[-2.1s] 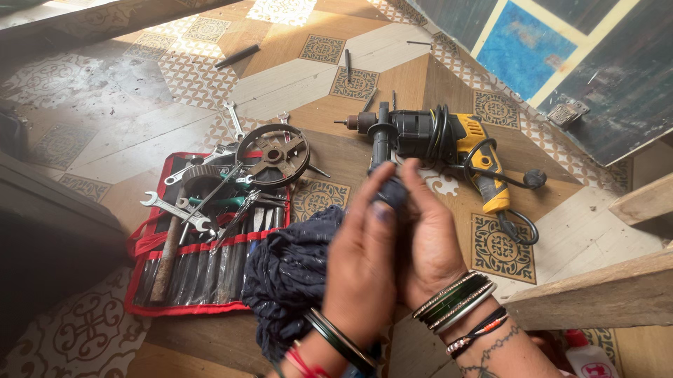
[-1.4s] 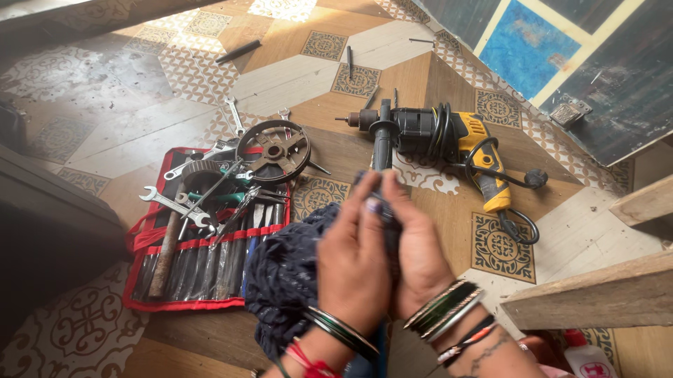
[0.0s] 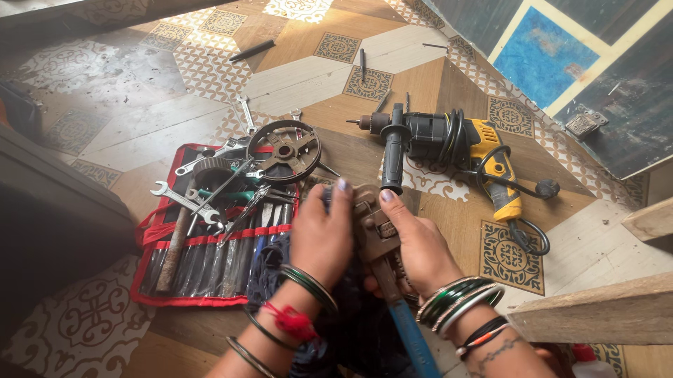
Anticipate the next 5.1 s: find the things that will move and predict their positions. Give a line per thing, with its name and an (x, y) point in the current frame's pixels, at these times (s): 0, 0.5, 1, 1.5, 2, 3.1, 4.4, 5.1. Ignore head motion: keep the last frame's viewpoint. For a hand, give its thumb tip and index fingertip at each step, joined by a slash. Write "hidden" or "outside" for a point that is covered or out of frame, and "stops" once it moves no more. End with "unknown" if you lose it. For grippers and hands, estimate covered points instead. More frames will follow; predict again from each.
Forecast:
pipe wrench with blue handle: (387, 281) (382, 280) (403, 267) (403, 266) (409, 268) (418, 265) (418, 264) (423, 257)
dark navy cloth: (289, 289) (291, 280) (303, 283) (300, 280) (307, 287) (340, 285) (349, 296) (348, 298)
left hand: (340, 182)/(341, 199) (337, 186)/(348, 194) (388, 214)/(386, 201) (392, 210)/(382, 196) (382, 217)/(372, 195) (371, 200)/(368, 186) (383, 225)/(382, 217) (376, 237)/(367, 234)
right hand: (390, 192)/(366, 237) (403, 192)/(369, 210) (432, 178)/(393, 203) (426, 188)/(392, 211) (417, 185)/(394, 219) (426, 180)/(401, 211) (420, 187)/(397, 211) (449, 176)/(415, 196)

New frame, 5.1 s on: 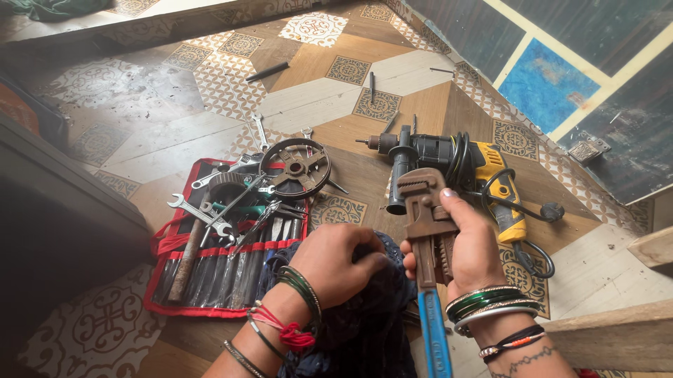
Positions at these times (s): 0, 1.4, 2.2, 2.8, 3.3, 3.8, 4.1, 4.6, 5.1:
pipe wrench with blue handle: (426, 271) (210, 230) (220, 203) stops
dark navy cloth: (352, 310) (308, 270) (357, 254) (296, 224) (278, 258) (363, 211) (340, 229) (324, 241) (297, 244)
yellow and black corded drill: (460, 160) (460, 160) (453, 156) (429, 197) (423, 206) (414, 216) (407, 270) (415, 225) (408, 211)
left hand: (381, 250)/(372, 247) (219, 162)/(215, 145) (345, 259)/(330, 203) (237, 152)/(249, 145) (247, 182)/(258, 181) (327, 162)/(335, 148) (439, 193)/(441, 187) (412, 221)/(423, 200) (237, 177)/(238, 154)
right hand: (451, 193)/(419, 212) (208, 142)/(194, 159) (380, 185)/(393, 192) (342, 229)/(360, 243) (415, 194)/(438, 164) (392, 233)/(445, 205) (405, 237)/(450, 210) (400, 243)/(450, 216) (402, 257)/(454, 210)

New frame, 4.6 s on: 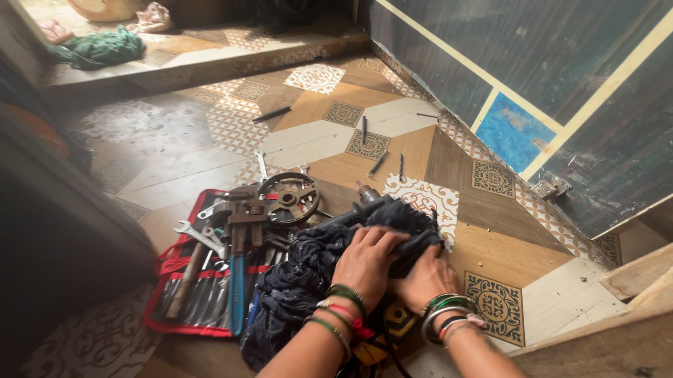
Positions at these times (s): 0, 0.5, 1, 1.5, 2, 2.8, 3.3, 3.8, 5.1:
dark navy cloth: (316, 273) (275, 289) (261, 334) (244, 375) (268, 376) outside (307, 337) (320, 326) (277, 353)
yellow and black corded drill: (405, 262) (391, 256) (322, 260) (330, 269) (349, 263) (360, 255) (374, 227) (380, 239) (381, 252)
left hand: (393, 257)/(403, 238) (241, 215)/(244, 196) (225, 219)/(230, 205) (293, 239)/(263, 212) (287, 225)/(264, 218) (291, 223)/(269, 219) (324, 192)/(301, 193) (322, 207)/(301, 204) (441, 324)/(433, 309)
right hand: (386, 278)/(434, 254) (382, 289)/(428, 248) (392, 309)/(361, 256) (367, 327)/(374, 254) (467, 368)/(454, 305) outside/(467, 348) (467, 322)/(453, 314) (457, 317)/(445, 315) (444, 314)/(455, 296)

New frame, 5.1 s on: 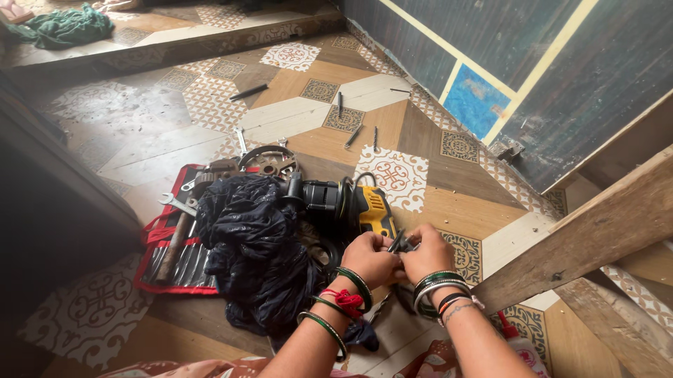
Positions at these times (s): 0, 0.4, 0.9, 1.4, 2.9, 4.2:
yellow and black corded drill: (347, 205) (344, 206) (344, 206) (347, 209) (319, 164) (366, 189)
left hand: (399, 260)/(393, 250) (384, 248)/(383, 233) (377, 248)/(378, 216) (316, 230)/(312, 228) (300, 147)/(310, 135) (310, 157)/(304, 146)
right hand: (401, 253)/(411, 238) (398, 254)/(385, 248) (389, 233)/(395, 233) (388, 218)/(389, 201) (339, 232)/(352, 175) (350, 247)/(401, 195)

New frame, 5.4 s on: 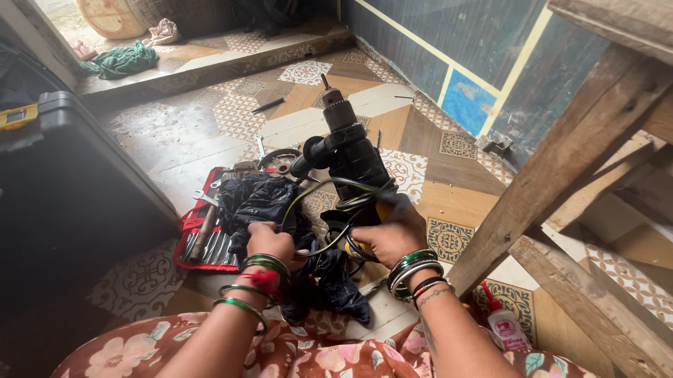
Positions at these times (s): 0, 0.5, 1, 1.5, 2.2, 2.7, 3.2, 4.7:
yellow and black corded drill: (360, 184) (374, 176) (359, 162) (366, 164) (293, 163) (290, 161) (288, 161) (305, 159)
left hand: (282, 237)/(274, 226) (333, 211)/(330, 214) (351, 188)/(329, 180) (315, 217)/(321, 207) (278, 149)/(290, 151) (266, 146)/(298, 149) (267, 144)/(287, 146) (301, 152)/(303, 149)
right hand: (355, 232)/(385, 211) (361, 217)/(372, 208) (351, 208)/(361, 190) (352, 202)/(356, 180) (380, 155)/(360, 159) (310, 191)/(325, 143) (343, 185)/(372, 145) (318, 191)/(335, 168)

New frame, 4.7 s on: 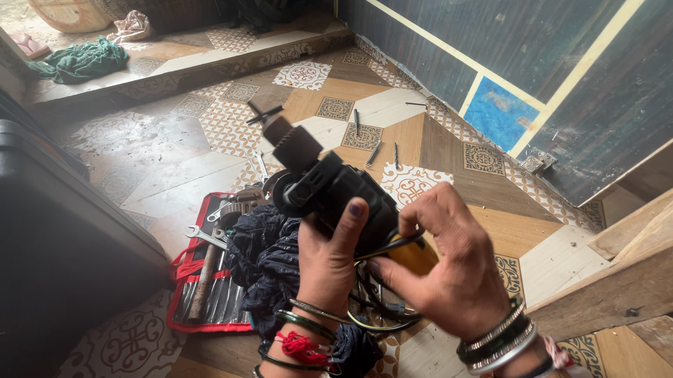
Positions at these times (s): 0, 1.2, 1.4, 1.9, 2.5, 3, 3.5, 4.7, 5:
yellow and black corded drill: (363, 215) (346, 216) (313, 207) (322, 205) (290, 219) (279, 224) (330, 245) (283, 223) (310, 204)
left hand: (355, 204)/(347, 191) (326, 198)/(327, 190) (277, 188)/(303, 190) (279, 184)/(311, 179) (203, 187)/(272, 176) (180, 193)/(265, 168) (268, 196)/(333, 189) (202, 185)/(282, 176) (253, 180)/(296, 167)
right hand: (382, 259)/(407, 228) (384, 255)/(389, 242) (403, 270)/(424, 273) (360, 259)/(374, 201) (432, 252)/(431, 241) (397, 237)/(390, 218) (386, 237)/(382, 194) (453, 220)/(449, 191) (361, 285)/(358, 225)

